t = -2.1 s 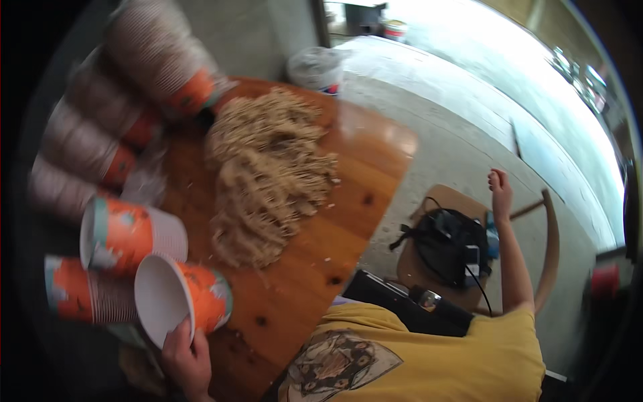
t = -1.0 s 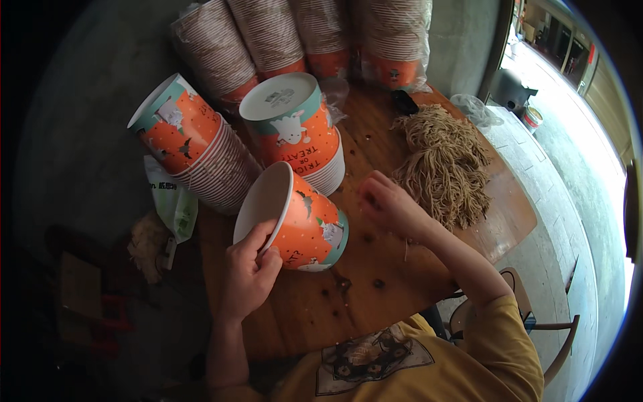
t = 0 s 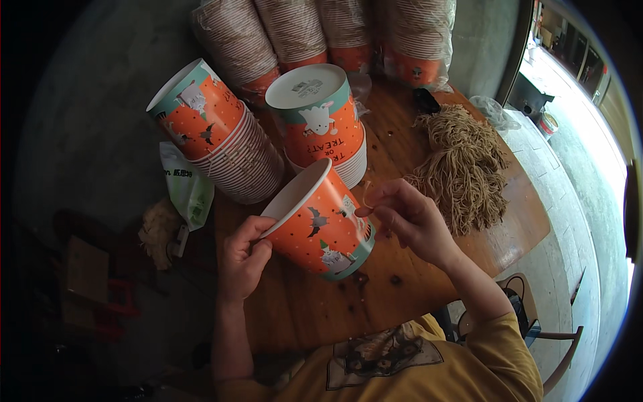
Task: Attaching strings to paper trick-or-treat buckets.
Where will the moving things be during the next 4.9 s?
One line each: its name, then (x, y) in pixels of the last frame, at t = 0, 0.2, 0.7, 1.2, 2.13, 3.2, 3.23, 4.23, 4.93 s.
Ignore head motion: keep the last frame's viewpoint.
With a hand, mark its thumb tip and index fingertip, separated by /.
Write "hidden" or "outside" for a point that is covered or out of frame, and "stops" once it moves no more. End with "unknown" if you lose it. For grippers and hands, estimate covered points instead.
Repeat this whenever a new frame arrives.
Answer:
piece of tan twine: (366, 196) (359, 212) (328, 232) (322, 236) (330, 242) (333, 232) (335, 231) (333, 235) (336, 231)
left hand: (266, 239)/(277, 227) (267, 240)/(278, 228) (300, 240)/(311, 217) (304, 238)/(311, 221) (315, 238)/(321, 200) (309, 228)/(309, 228) (310, 230)/(311, 227) (318, 240)/(324, 211) (317, 229)/(330, 213)
right hand: (380, 208)/(373, 200) (368, 219)/(361, 214) (338, 238)/(330, 225) (339, 243)/(330, 232) (343, 239)/(345, 233) (340, 235)/(344, 233) (342, 234)/(346, 232) (342, 231)/(352, 229) (342, 229)/(355, 226)

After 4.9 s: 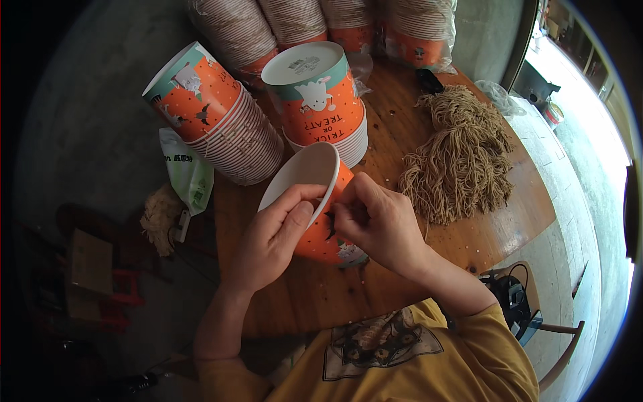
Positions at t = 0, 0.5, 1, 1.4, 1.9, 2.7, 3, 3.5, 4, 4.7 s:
orange paper trick-or-treat bucket: (315, 203) (301, 221) (308, 199) (343, 216) stops
piece of tan twine: (334, 209) (344, 211) (343, 220) (349, 214) (358, 215) (371, 212) (387, 221) (393, 231) (410, 204) (414, 210)
left hand: (313, 207)/(327, 191) (334, 211)/(336, 207) (329, 226)/(332, 229) (316, 266)/(323, 252) (353, 227)/(366, 209) (367, 206)/(374, 212) (380, 223)/(385, 227) (398, 234)/(400, 238) (401, 222)/(407, 226) (399, 214)/(407, 221)
right hand: (340, 207)/(353, 204) (352, 220)/(361, 210) (354, 228)/(348, 210) (349, 225)/(349, 221) (364, 224)/(358, 222) (377, 222)/(365, 210) (388, 204)/(374, 197) (378, 190)/(364, 186) (428, 182)/(427, 174) (415, 233)/(421, 224)

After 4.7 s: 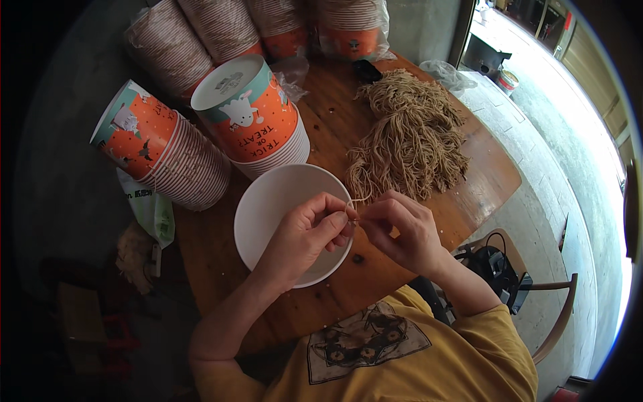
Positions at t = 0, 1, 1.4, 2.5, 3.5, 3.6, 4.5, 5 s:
piece of tan twine: (359, 206) (354, 223) (356, 223) (360, 219) (371, 218) stops
left hand: (343, 213)/(353, 218) (351, 230)/(351, 217) (351, 223)/(351, 212) (357, 218)/(359, 212) (358, 219)/(361, 216) (358, 224)/(361, 215) (351, 219)/(347, 210) (354, 225)/(352, 213)

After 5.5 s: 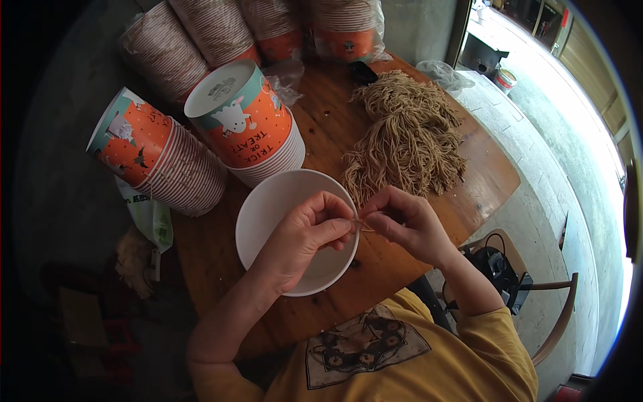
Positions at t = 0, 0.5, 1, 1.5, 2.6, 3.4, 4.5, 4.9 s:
piece of tan twine: (361, 224) (355, 219) (368, 211) (365, 212) (367, 223) (366, 232) (368, 233) (372, 227)
left hand: (347, 219)/(350, 215) (360, 224)/(363, 220) (360, 218)/(363, 218) (358, 220)/(361, 216) (360, 224)/(351, 216) (359, 234)/(360, 207) (355, 231)/(353, 220) (361, 230)/(360, 218)
right hand: (368, 220)/(366, 218) (360, 219)/(356, 208) (374, 230)/(378, 227) (362, 248)/(362, 238) (370, 235)/(373, 220) (368, 240)/(377, 226) (368, 240)/(376, 223) (372, 237)/(380, 225)

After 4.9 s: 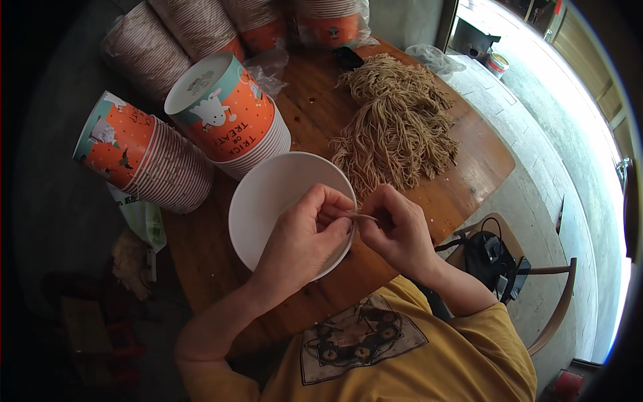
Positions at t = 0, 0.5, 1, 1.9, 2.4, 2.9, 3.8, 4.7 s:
left hand: (348, 219)/(346, 207) (346, 222)/(346, 216) (340, 217)/(346, 216) (346, 217)/(353, 222) (346, 217)/(353, 222) (346, 214)/(353, 218) (347, 215)/(354, 219) (347, 219)/(345, 221)
right hand: (360, 226)/(368, 213) (359, 226)/(364, 214) (358, 228)/(361, 213) (365, 225)/(362, 219) (361, 221)/(363, 216) (359, 225)/(364, 216) (361, 219)/(363, 216) (382, 200)/(372, 208)

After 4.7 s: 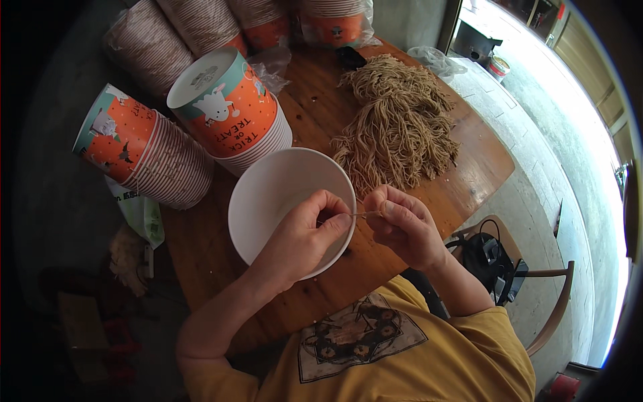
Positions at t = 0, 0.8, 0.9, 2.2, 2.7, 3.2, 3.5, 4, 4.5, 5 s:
orange paper trick-or-treat bucket: (291, 212) (277, 222) (279, 223) (247, 218) (251, 213) (259, 218) (252, 224) stops
piece of tan twine: (362, 214) (324, 264) (321, 264) (422, 240) (274, 218) (257, 190) (251, 201) (286, 209) (286, 211) (276, 214)
left hand: (348, 216)/(346, 219) (335, 272)/(337, 243) (339, 270)/(342, 241) (291, 255)/(287, 238) (283, 252)/(281, 233) (246, 257)/(250, 219) (244, 259)/(248, 219) (270, 265)/(275, 227) (273, 267)/(279, 235) (269, 263)/(272, 230)
right hand: (384, 198)/(373, 206) (345, 271)/(335, 258) (343, 274)/(333, 262) (421, 204)/(383, 222) (307, 156)/(297, 178) (292, 148)/(278, 164) (282, 164)/(270, 181) (307, 237)/(302, 238) (311, 240)/(307, 241) (341, 229)/(332, 242)

